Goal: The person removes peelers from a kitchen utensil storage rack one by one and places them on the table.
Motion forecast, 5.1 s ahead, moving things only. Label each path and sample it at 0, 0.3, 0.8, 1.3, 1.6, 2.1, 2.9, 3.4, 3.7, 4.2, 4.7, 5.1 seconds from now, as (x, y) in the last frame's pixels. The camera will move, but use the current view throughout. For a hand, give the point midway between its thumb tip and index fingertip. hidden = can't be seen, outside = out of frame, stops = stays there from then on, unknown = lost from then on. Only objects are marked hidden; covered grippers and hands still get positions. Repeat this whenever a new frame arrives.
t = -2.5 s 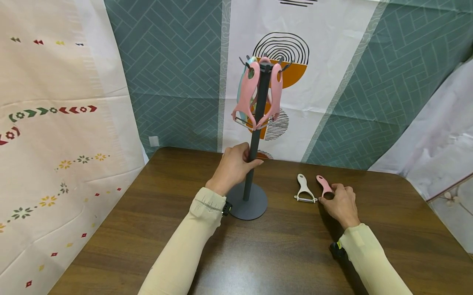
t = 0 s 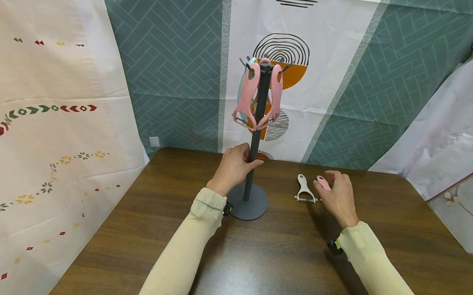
right hand: (320, 177) (319, 176) (317, 174) (313, 170) (310, 169) (310, 167) (308, 163) (306, 160) (304, 157) (302, 152) (300, 148) (298, 145)

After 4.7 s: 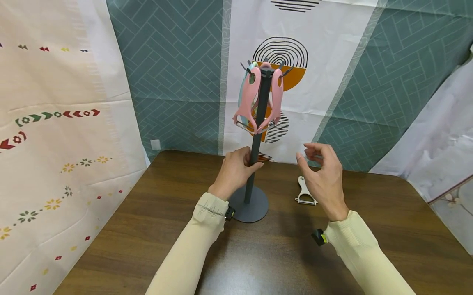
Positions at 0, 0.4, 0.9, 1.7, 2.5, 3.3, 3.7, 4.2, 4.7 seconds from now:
right hand: (300, 150) (298, 147) (295, 143) (291, 138) (285, 131) (279, 123) (278, 119) (272, 115) (270, 112)

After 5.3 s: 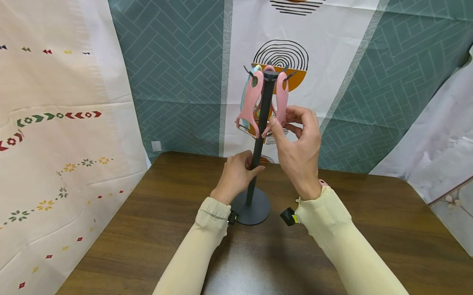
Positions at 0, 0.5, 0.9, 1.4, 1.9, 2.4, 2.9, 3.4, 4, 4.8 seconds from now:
pink peeler: (281, 103) (283, 101) (286, 99) (291, 98) (297, 104) (304, 117) (311, 131) (320, 141) (328, 149) (336, 156)
right hand: (276, 113) (278, 110) (280, 108) (285, 107) (291, 113) (297, 124) (306, 136) (314, 146) (323, 153) (331, 160)

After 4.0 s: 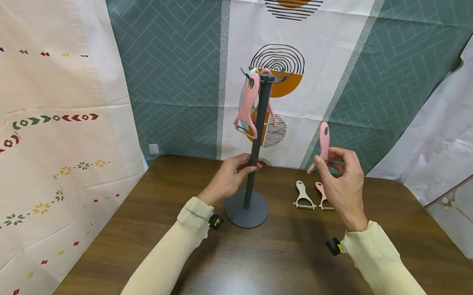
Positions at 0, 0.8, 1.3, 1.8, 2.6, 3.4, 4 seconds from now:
pink peeler: (324, 151) (333, 158) (335, 160) (338, 164) (340, 167) (343, 170) (344, 171)
right hand: (319, 155) (327, 162) (331, 163) (333, 166) (336, 170) (339, 172) (341, 175)

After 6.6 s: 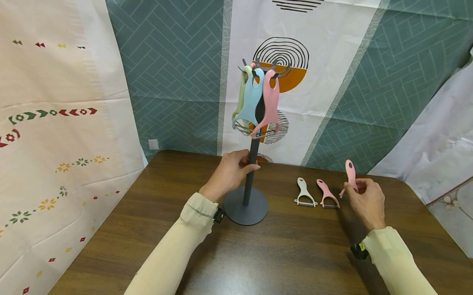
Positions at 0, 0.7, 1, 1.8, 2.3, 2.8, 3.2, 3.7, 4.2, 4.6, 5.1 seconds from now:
pink peeler: (352, 180) (351, 184) (351, 185) (350, 189) (351, 190) (349, 191) (348, 193) stops
right hand: (351, 183) (350, 186) (350, 187) (351, 192) (352, 194) (350, 195) (348, 197) (347, 199) (349, 197) (352, 192) (342, 182)

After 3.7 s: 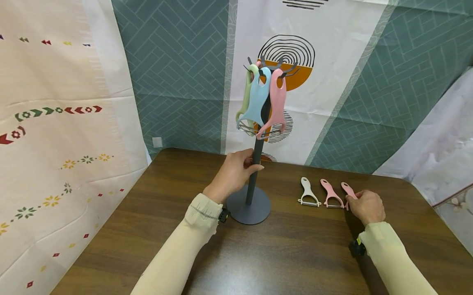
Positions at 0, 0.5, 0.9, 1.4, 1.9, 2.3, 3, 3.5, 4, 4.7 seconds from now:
right hand: (352, 199) (353, 197) (356, 193) (347, 183) (338, 180) (336, 177) (322, 173) (319, 169) (316, 165) (313, 161)

